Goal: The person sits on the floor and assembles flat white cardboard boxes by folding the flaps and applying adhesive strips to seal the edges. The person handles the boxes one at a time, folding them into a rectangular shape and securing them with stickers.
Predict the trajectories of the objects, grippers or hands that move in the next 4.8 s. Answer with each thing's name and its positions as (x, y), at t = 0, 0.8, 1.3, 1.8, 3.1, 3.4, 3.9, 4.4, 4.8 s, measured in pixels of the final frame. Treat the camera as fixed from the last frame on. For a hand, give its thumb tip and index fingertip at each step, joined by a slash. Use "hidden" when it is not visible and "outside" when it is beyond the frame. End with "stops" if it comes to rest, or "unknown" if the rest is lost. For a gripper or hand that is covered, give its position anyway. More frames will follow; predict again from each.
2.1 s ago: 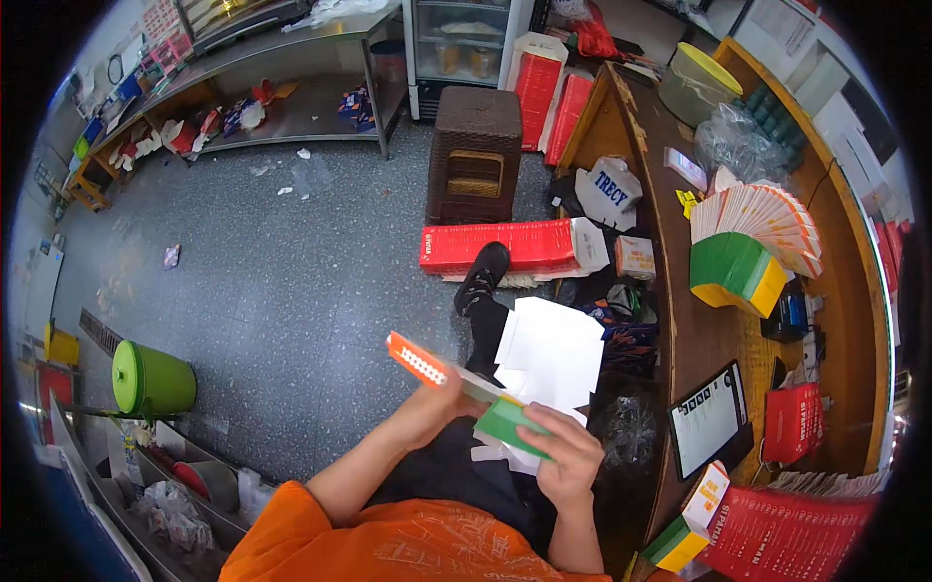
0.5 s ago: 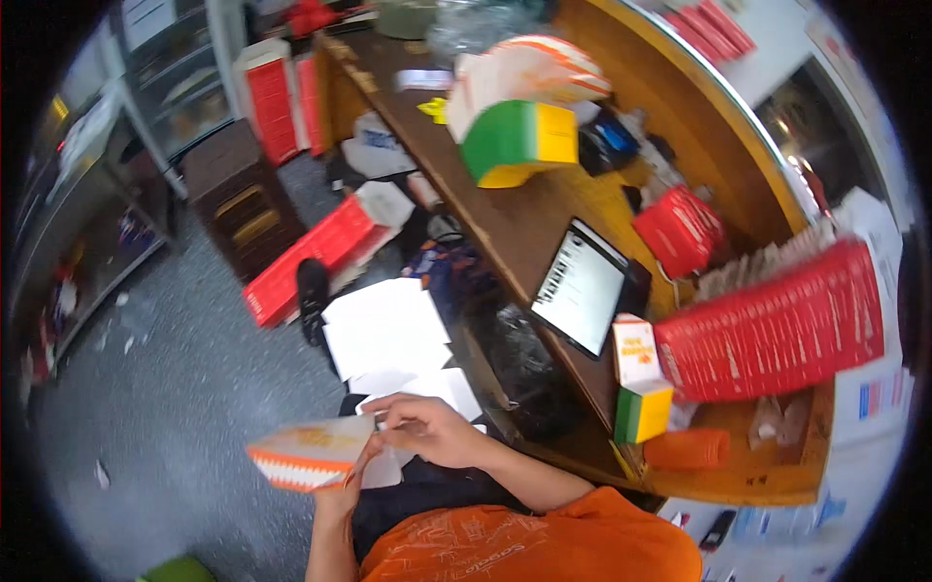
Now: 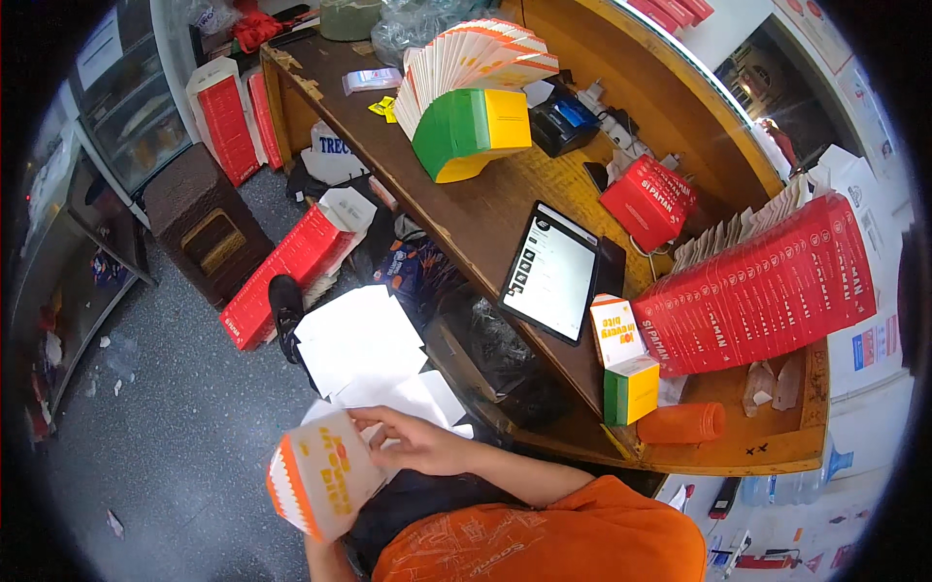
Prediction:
green, yellow and orange printed cardboard box: (335, 470) (381, 485) (401, 488) (404, 488) (452, 292) (532, 106) (517, 101) stops
left hand: (346, 459)/(351, 456) (396, 462)/(400, 471) (423, 463)/(427, 462) (423, 464)/(417, 465) (443, 456)/(408, 405) (452, 457)/(429, 418) (457, 448)/(429, 423) (441, 434)/(434, 434) (451, 432)/(441, 441)
right hand: (375, 456)/(352, 421) (406, 437)/(407, 446) (426, 452)/(430, 454) (421, 458)/(421, 463) (478, 279)/(478, 260) (542, 87)/(534, 88) (516, 107)/(541, 98) (445, 388)/(453, 359) (457, 421)/(463, 424)

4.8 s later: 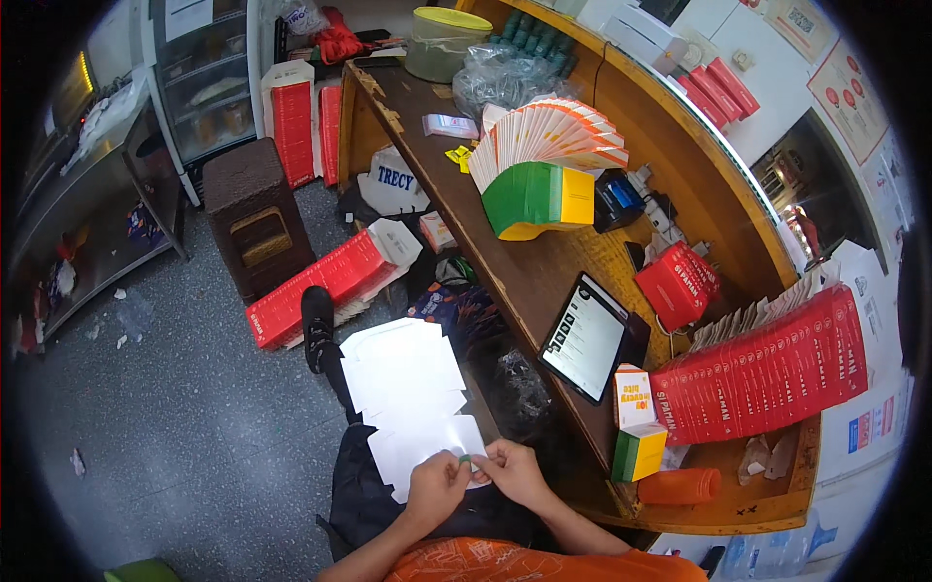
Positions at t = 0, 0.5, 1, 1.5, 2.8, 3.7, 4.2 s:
white cardboard box blank with orange and green flaps: (415, 406) (414, 408) (409, 406) (410, 406) (422, 399) (383, 466) (369, 468)
left hand: (469, 467)/(457, 474) (464, 474)/(459, 474) (455, 474)/(451, 469) (456, 472)/(453, 468) (469, 492)/(466, 466) (435, 480)/(424, 467) (423, 477)/(416, 464)
right hand: (476, 458)/(479, 462) (472, 472)/(476, 472) (462, 470)/(465, 470) (461, 470)/(461, 470) (476, 450)/(477, 446) (454, 459)/(461, 448) (439, 472)/(436, 462)

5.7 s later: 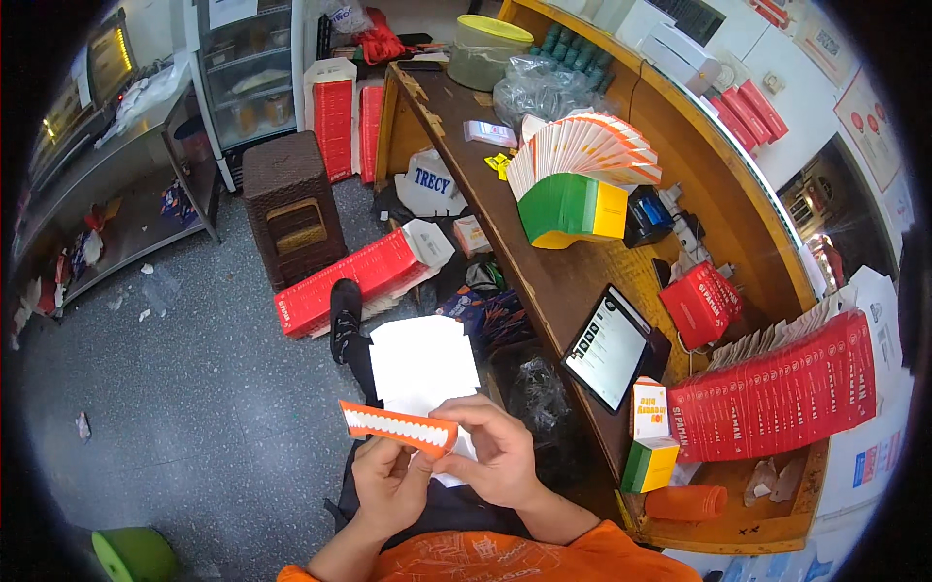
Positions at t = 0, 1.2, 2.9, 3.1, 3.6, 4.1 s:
white cardboard box blank with orange and green flaps: (408, 435) (423, 491) (407, 448) (442, 410) (428, 410) (422, 413)
left hand: (432, 445)/(434, 433) (376, 439)/(377, 441) (357, 407)/(345, 396) (430, 437)/(400, 412) (473, 455)/(465, 463) (471, 461)/(468, 462)
right hand: (431, 467)/(440, 414) (450, 467)/(447, 449) (465, 462)/(460, 435) (479, 436)/(478, 426) (481, 455)/(479, 456) (482, 459)/(479, 462)

